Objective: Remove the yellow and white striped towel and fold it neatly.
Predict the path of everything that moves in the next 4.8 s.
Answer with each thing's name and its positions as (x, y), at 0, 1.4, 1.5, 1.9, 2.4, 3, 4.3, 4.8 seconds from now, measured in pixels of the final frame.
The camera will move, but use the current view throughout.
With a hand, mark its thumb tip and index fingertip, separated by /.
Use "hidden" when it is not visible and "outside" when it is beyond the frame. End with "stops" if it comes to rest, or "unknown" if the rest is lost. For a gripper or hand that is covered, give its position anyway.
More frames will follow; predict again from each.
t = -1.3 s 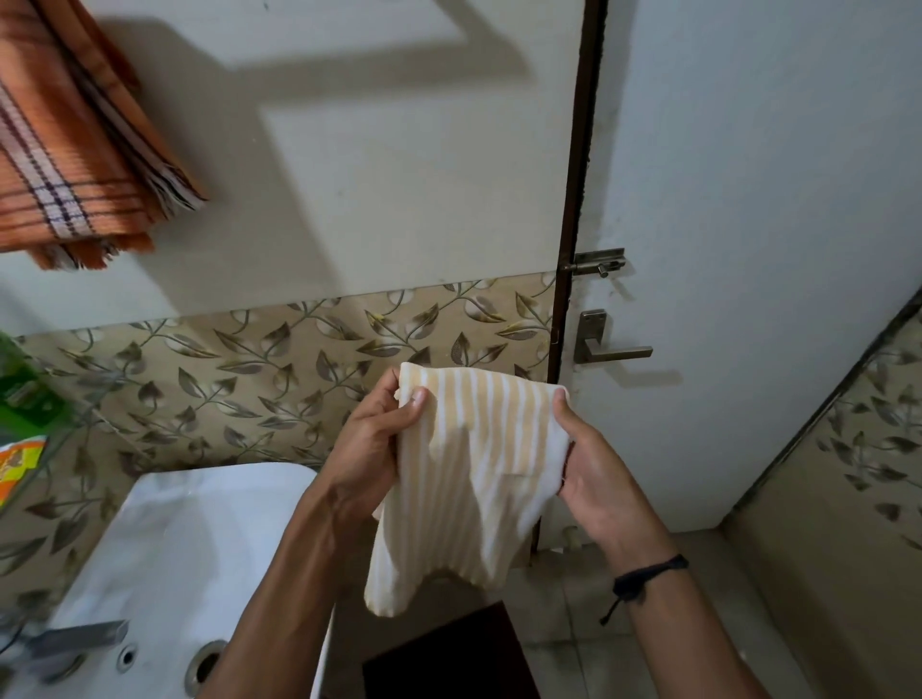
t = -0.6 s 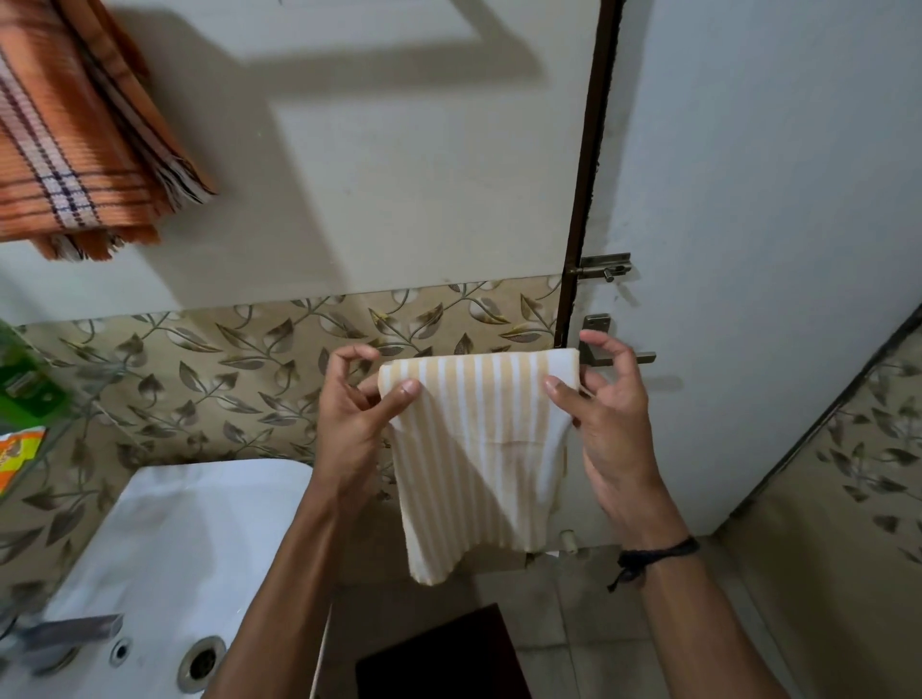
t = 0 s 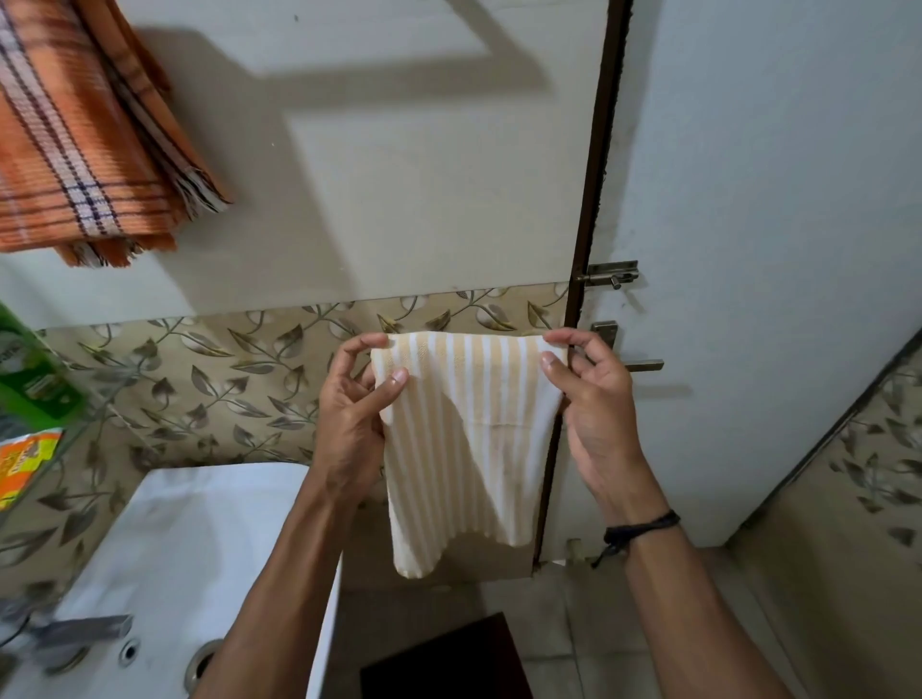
yellow and white striped towel: (465, 440) (472, 471) (475, 473) (474, 486) (486, 466) (496, 438) (500, 444) (498, 449)
left hand: (409, 377)/(391, 342) (429, 408)/(420, 370) (429, 412)/(421, 373) (431, 417)/(424, 378) (424, 407)/(412, 370) (433, 391)/(417, 352) (472, 394)/(454, 323) unknown
right hand: (540, 360)/(545, 340) (508, 484)/(502, 461) (503, 478)/(502, 463) (522, 503)/(505, 489) (538, 504)/(532, 516) (586, 435)/(574, 441) (548, 448)/(538, 444) unknown

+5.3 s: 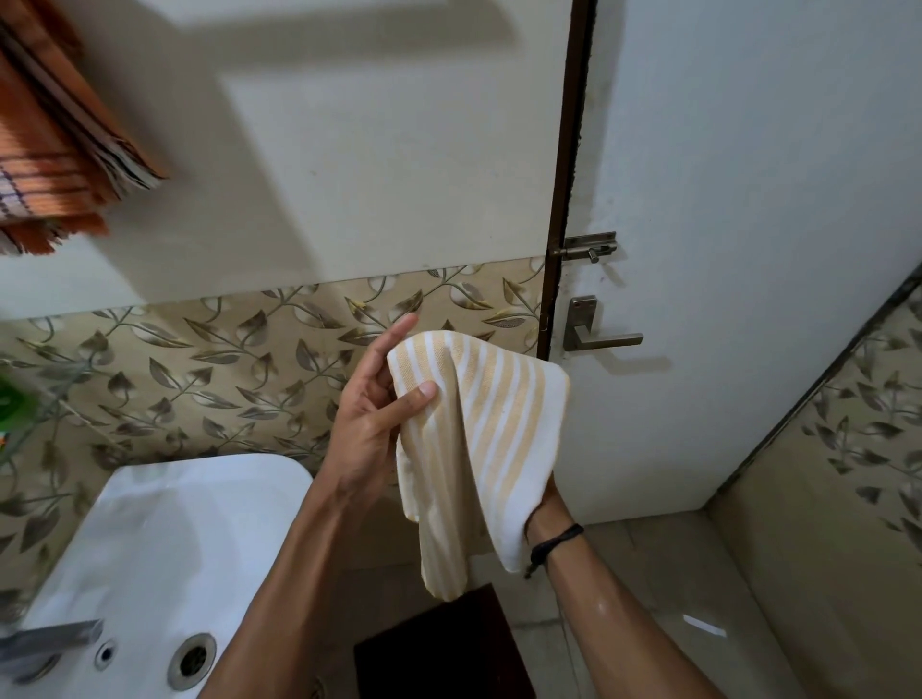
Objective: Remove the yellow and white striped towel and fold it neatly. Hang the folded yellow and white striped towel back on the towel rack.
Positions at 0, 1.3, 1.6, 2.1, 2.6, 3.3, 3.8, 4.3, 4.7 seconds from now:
yellow and white striped towel: (473, 440) (473, 430) (476, 457) (506, 460) (503, 441) (404, 242) outside (312, 80) (320, 82)
left hand: (435, 393)/(417, 322) (460, 400)/(422, 318) (437, 410)/(404, 325) (432, 424)/(426, 382) (429, 382)/(421, 341) (180, 25)/outside outside outside outside
right hand: (507, 477)/(505, 463) (539, 406)/(519, 397) (554, 389)/(522, 388) (537, 406)/(559, 394) (557, 395)/(564, 360) outside outside outside outside

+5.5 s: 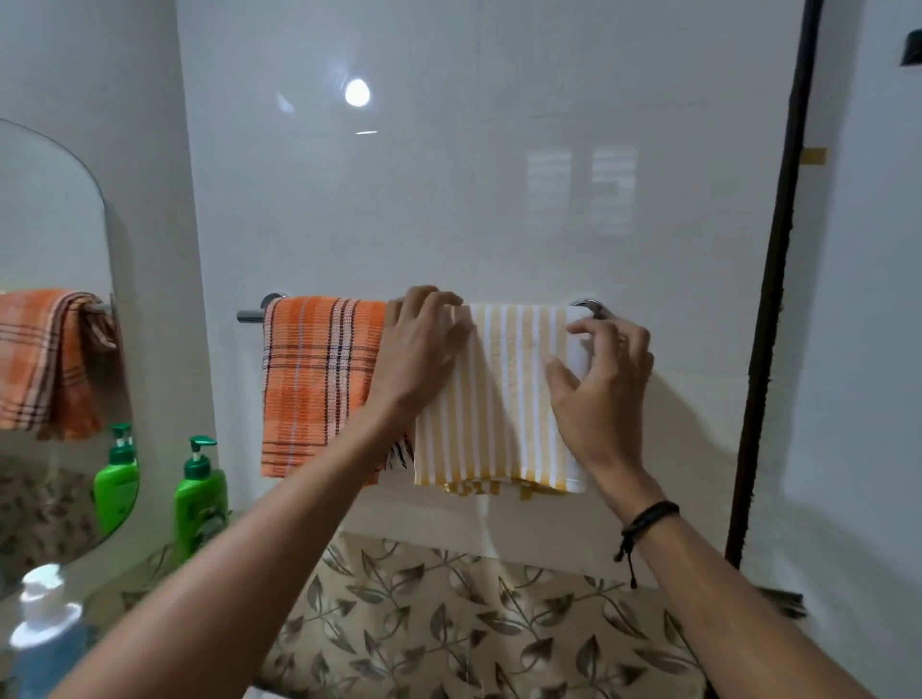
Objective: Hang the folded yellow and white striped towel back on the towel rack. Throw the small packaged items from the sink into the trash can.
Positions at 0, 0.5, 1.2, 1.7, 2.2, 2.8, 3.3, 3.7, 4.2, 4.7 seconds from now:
yellow and white striped towel: (501, 396) (473, 402) (473, 402) (473, 402) hidden hidden hidden hidden hidden hidden
orange and yellow sachet: (161, 639) (161, 639) (161, 639) (161, 639) (161, 639) (171, 655) outside outside hidden outside
left hand: (467, 321)/(459, 310) (419, 557)/(422, 519) outside outside outside outside outside unknown
right hand: (552, 363)/(569, 333) (563, 541)/(570, 538) outside outside outside outside/(173, 690) outside outside unknown

